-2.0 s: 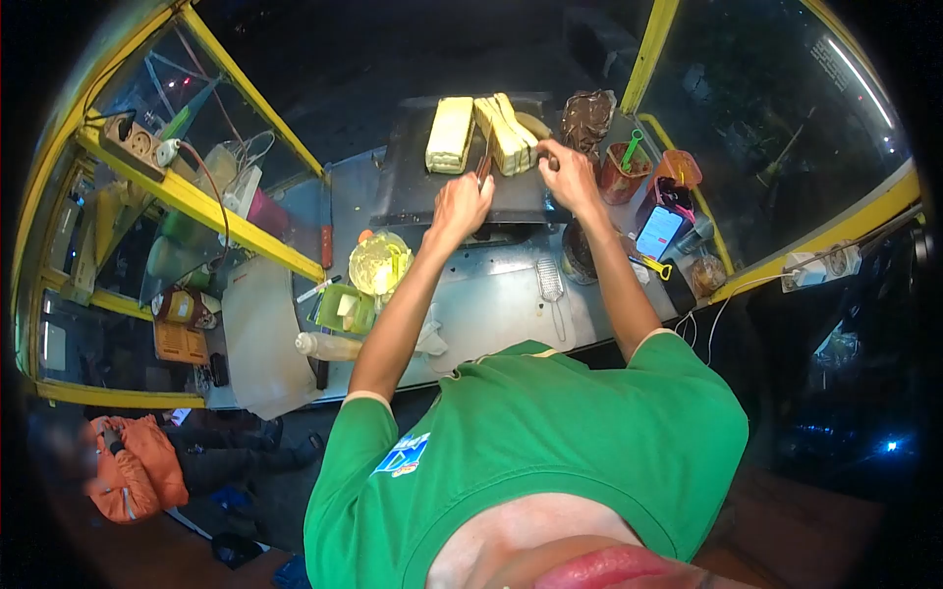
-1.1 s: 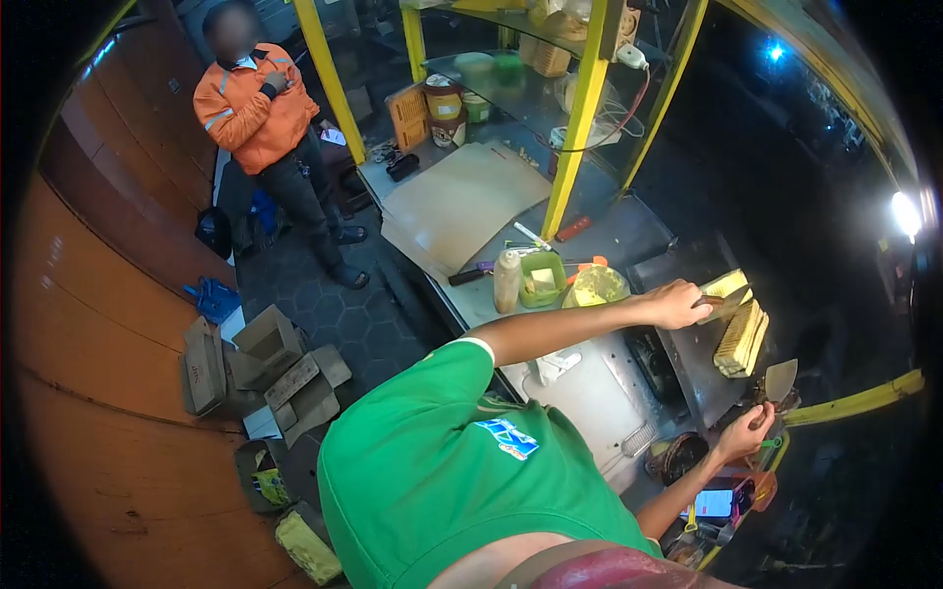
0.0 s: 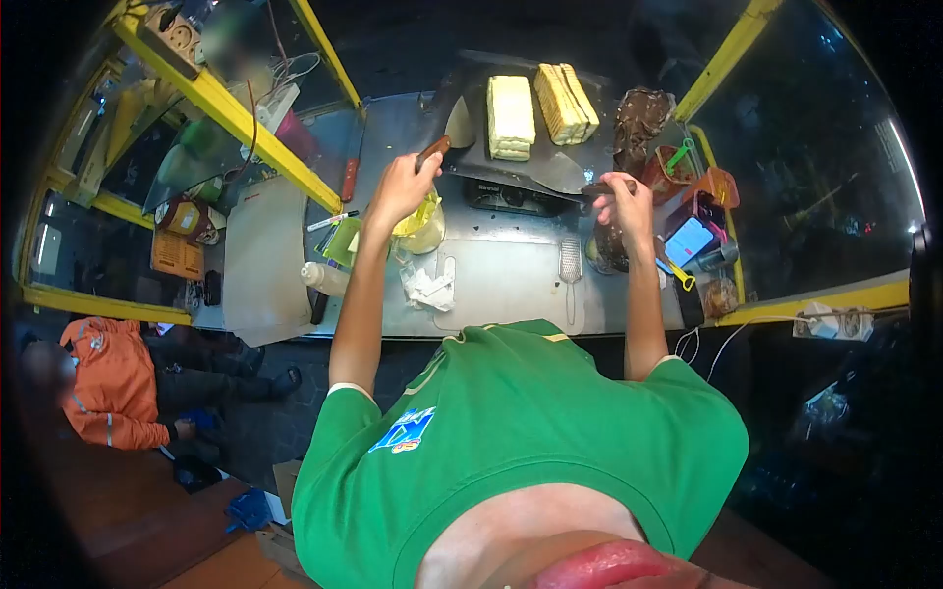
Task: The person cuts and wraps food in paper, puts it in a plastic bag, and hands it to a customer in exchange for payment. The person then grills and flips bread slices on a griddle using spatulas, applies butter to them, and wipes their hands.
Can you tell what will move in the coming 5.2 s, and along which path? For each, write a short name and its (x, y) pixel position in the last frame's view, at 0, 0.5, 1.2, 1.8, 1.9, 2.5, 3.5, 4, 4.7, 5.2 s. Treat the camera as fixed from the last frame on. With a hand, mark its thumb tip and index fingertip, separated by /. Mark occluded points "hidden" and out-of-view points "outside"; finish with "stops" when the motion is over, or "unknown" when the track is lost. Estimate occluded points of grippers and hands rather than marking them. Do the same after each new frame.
toasted bread loaf: (510, 116) (499, 108) (504, 118) (496, 72) (518, 109) (518, 109) (493, 109) (515, 97) stops
spatula with orange wooden handle: (449, 135) (439, 119) (445, 120) (435, 73) (436, 91) (456, 130) (450, 124) (460, 103) (490, 171) (488, 174)
spatula with dark handle: (569, 178) (546, 142) (543, 144) (527, 65) (556, 94) (553, 163) (535, 128) (606, 96) (604, 156) (588, 177)
left hand: (442, 158)/(433, 177) (437, 142)/(432, 159) (429, 132)/(427, 154) (419, 101)/(429, 117) (410, 113)/(415, 133) (442, 150)/(443, 167) (441, 144)/(435, 156) (449, 117)/(446, 137) (475, 205)/(490, 214) (432, 298)/(428, 281)
right hand: (607, 174)/(600, 177) (564, 142)/(562, 143) (565, 149)/(561, 148) (552, 101)/(548, 87) (576, 122)/(574, 109) (587, 155)/(578, 164) (546, 141)/(549, 140) (619, 122)/(619, 116) (618, 167)/(615, 168) (618, 194)/(620, 192)

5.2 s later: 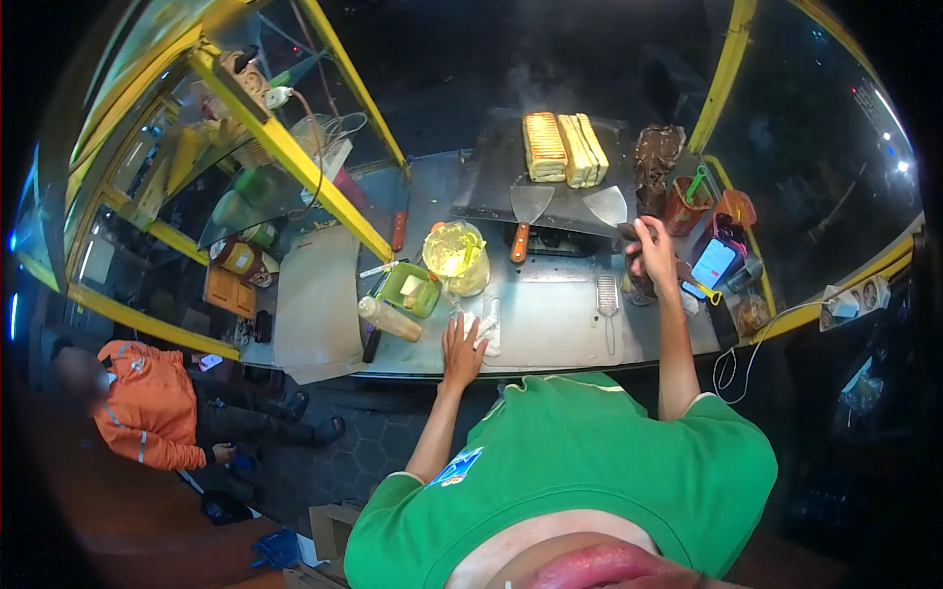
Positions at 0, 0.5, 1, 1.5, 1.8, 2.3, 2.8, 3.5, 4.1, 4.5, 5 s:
crumpled white tissue: (479, 324) (445, 394) (461, 514) (465, 492) (504, 447) (653, 435) (534, 398) (467, 318) stops
left hand: (479, 335)/(475, 319) (440, 394)/(445, 387) (448, 517)/(459, 493) (456, 515)/(470, 492) (484, 485)/(489, 475) (515, 532)/(512, 532) (508, 524)/(511, 520) (527, 540)/(530, 541) (353, 413)/(361, 396) (342, 422)/(353, 404) (317, 402)/(326, 400)
right hand: (640, 221)/(642, 221) (521, 360)/(514, 350) (474, 520)/(471, 513) (480, 495)/(478, 489) (515, 453)/(515, 449) (649, 440)/(653, 433) (533, 405)/(527, 405) (588, 440)/(589, 451) (462, 330)/(334, 281) (352, 342)/(330, 356) (341, 353)/(342, 354)

